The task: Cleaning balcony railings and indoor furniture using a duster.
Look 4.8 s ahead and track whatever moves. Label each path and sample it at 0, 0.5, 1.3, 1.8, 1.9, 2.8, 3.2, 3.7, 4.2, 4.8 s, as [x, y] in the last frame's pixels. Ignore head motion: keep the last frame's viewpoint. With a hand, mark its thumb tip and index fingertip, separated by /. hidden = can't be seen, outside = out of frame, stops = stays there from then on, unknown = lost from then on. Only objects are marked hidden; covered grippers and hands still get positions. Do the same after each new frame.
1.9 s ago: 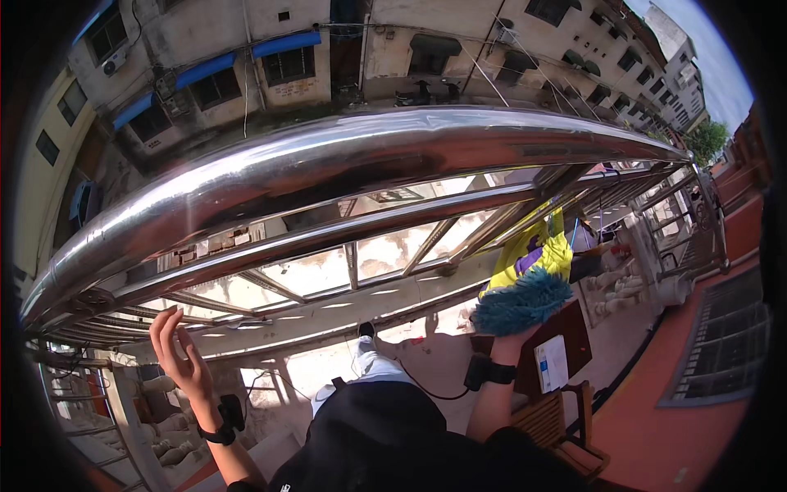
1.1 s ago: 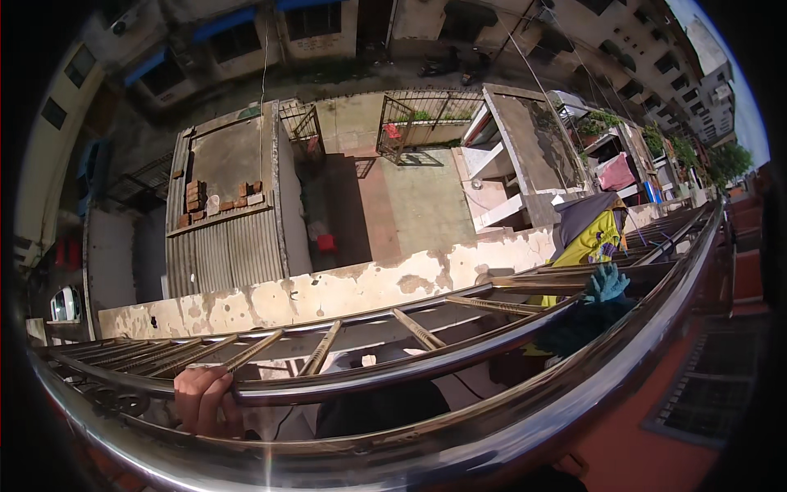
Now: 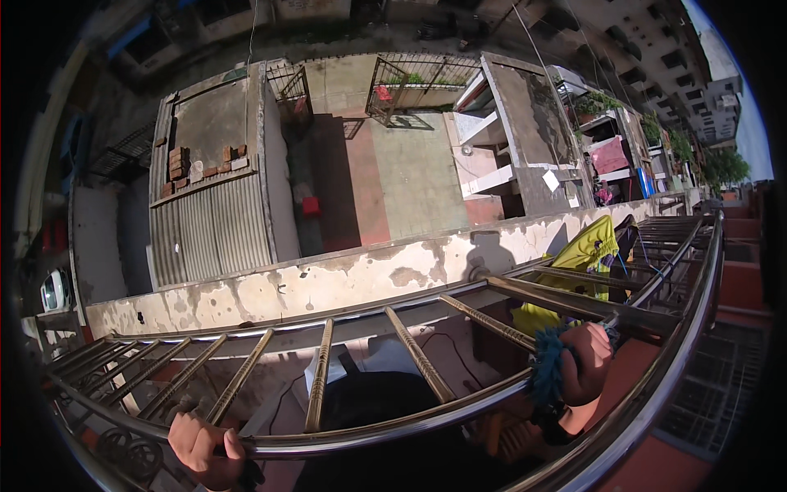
teal chenille duster: [559, 363] [557, 365] [556, 362] [565, 370] [561, 367] [556, 359] [555, 362] hidden hidden [335, 395]
left hand: [225, 427]/[212, 443] [230, 429]/[214, 446] [227, 424]/[214, 427] [226, 416]/[213, 417] [225, 411]/[213, 413] [269, 372]/[250, 380] [232, 422]/[221, 439] [229, 436]/[220, 445] [226, 465]/[218, 455] [239, 427]/[233, 415]
right hand: [559, 357]/[565, 344] [556, 356]/[564, 345] [554, 357]/[560, 344] [553, 358]/[562, 346] [550, 354]/[558, 341] [542, 351]/[550, 341] [543, 349]/[554, 347] [458, 288]/[464, 272] [378, 306]/[381, 294] [328, 400]/[335, 389]

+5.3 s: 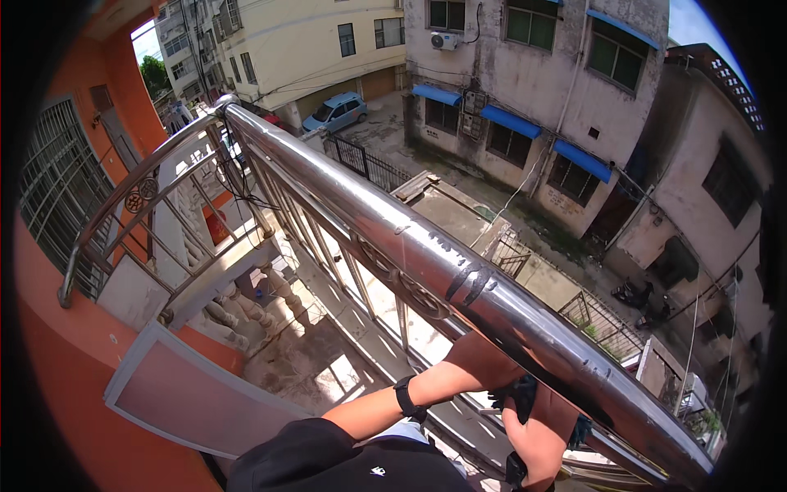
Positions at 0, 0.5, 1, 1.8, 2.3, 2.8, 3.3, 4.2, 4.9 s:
teal chenille duster: [534, 403] [561, 426] [641, 481] [565, 431] hidden hidden hidden [577, 368] hidden
left hand: [525, 364]/[521, 357] [503, 336]/[502, 328] [509, 319]/[489, 318] [523, 347]/[513, 339] [516, 343]/[500, 341] [517, 349]/[500, 347] [528, 364]/[511, 364] [519, 357]/[510, 352] [528, 358]/[517, 356]
right hand: [515, 400]/[536, 378] [542, 422]/[565, 395] [626, 486]/[651, 466] [540, 418]/[556, 395] unknown

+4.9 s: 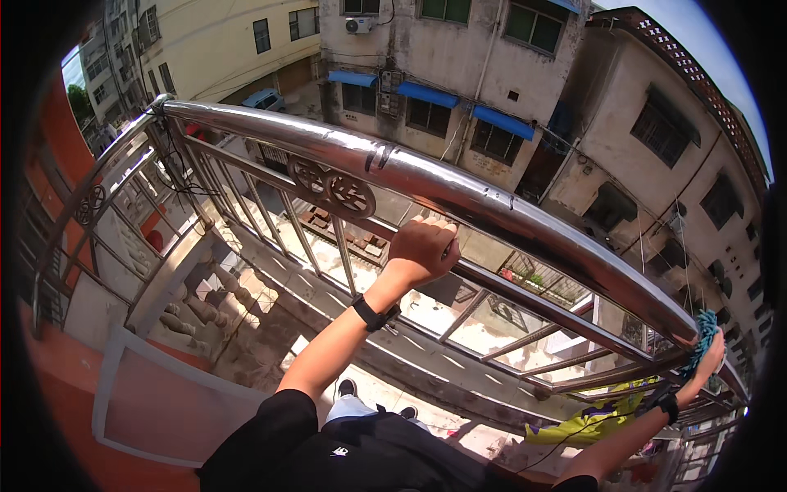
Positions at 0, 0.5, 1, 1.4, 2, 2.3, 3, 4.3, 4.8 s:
teal chenille duster: [703, 343] [442, 192] [222, 132] [251, 124] [219, 117] [173, 112] [189, 118] [265, 177] [272, 182]
left hand: [453, 241]/[444, 242] [361, 280]/[363, 253] [212, 167]/[209, 150] [311, 116]/[306, 117] [238, 112]/[246, 102] [173, 99]/[180, 101] [184, 112]/[195, 103] [269, 182]/[275, 177] [274, 200]/[288, 169]
right hand: [717, 333]/[714, 326] [438, 179]/[454, 152] [229, 109]/[244, 87] [424, 130]/[432, 114] [444, 155]/[459, 160] [505, 179]/[496, 185] [498, 408]/[508, 380] [480, 364]/[469, 358] [458, 372]/[450, 362]

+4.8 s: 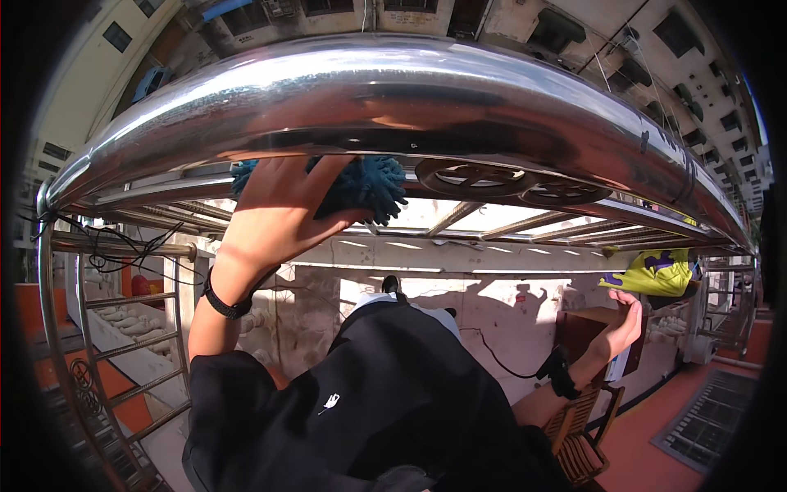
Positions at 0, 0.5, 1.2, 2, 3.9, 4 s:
teal chenille duster: [330, 187] [330, 173] [113, 202] [182, 197] [264, 223] [263, 223]
left hand: [352, 215]/[353, 146] [389, 206]/[363, 170] [105, 198]/[94, 192] [174, 210]/[170, 202] [269, 215]/[265, 209] [269, 214]/[265, 209]
right hand: [635, 307]/[619, 295] [611, 245]/[591, 248] [580, 239]/[568, 259] [557, 236]/[546, 249] [536, 269]/[526, 286] [534, 268]/[525, 285]

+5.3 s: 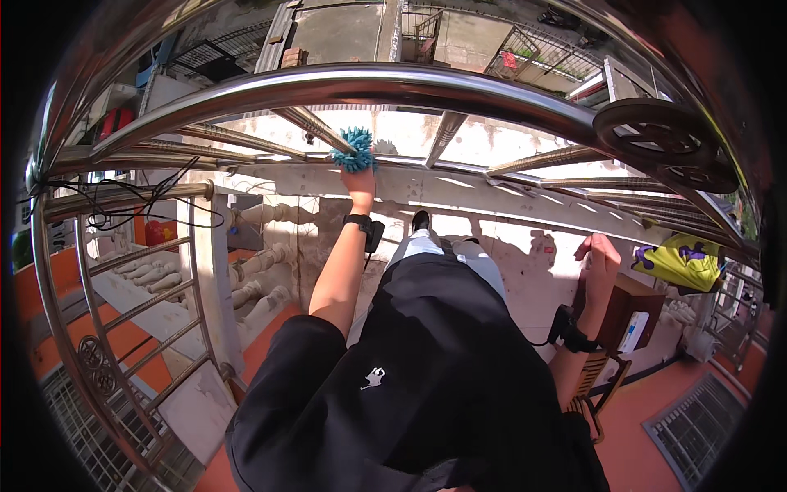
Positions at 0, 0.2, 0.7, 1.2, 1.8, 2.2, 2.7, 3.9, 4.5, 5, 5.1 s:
teal chenille duster: [354, 150] [348, 162] [419, 122] [422, 158] [477, 163] [489, 130] hidden [466, 170] [529, 132] [502, 132] [525, 129]
left hand: [366, 151]/[352, 144] [361, 157]/[346, 156] [428, 173]/[422, 145] [430, 161]/[422, 155] [482, 165]/[476, 153] [558, 103]/[543, 86] [665, 202]/[664, 186] [469, 165]/[470, 162] [520, 143]/[503, 125] [514, 127]/[471, 111] [534, 133]/[510, 100]
right hand: [596, 235]/[583, 249] [595, 234]/[582, 248] [611, 258]/[598, 269] [621, 283]/[609, 292] [638, 297]/[628, 302] [639, 313]/[627, 319] [629, 319]/[617, 322] [616, 287]/[606, 292] [633, 323]/[624, 326] [630, 330]/[622, 334] [630, 322]/[623, 325]

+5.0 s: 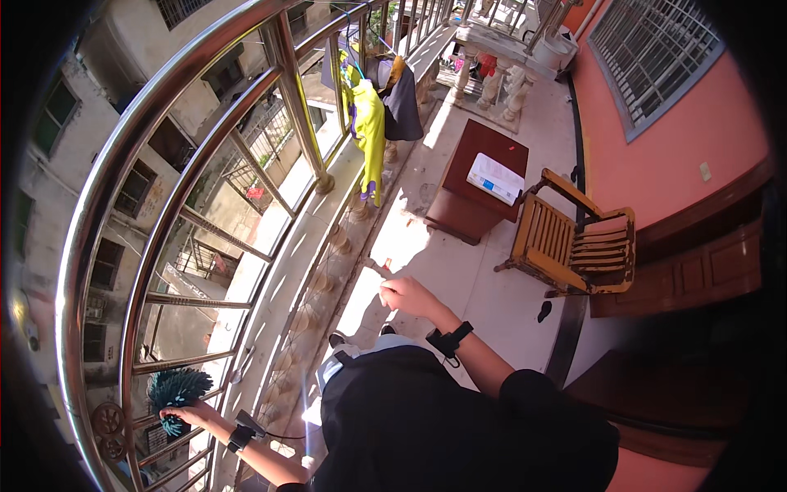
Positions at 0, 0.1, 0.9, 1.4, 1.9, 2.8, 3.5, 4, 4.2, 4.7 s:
teal chenille duster: [178, 395] [168, 392] [180, 392] [176, 394] [197, 385] [212, 376] [249, 359] [520, 332] [523, 322] [628, 331]
left hand: [167, 400]/[168, 407] [168, 391]/[152, 399] [175, 398]/[169, 394] [159, 414]/[160, 394] [194, 371]/[194, 367] [208, 355]/[217, 364] [238, 345]/[242, 347] [517, 346]/[518, 338] [521, 332]/[520, 325] [626, 336]/[627, 336]
right hand: [383, 293]/[388, 305] [368, 296]/[374, 304] [292, 301]/[303, 306] [299, 298]/[308, 307] [280, 304]/[289, 308] [263, 326]/[273, 335] [445, 307]/[443, 316] [591, 344]/[581, 350] [602, 366]/[593, 369] [633, 390]/[630, 388]

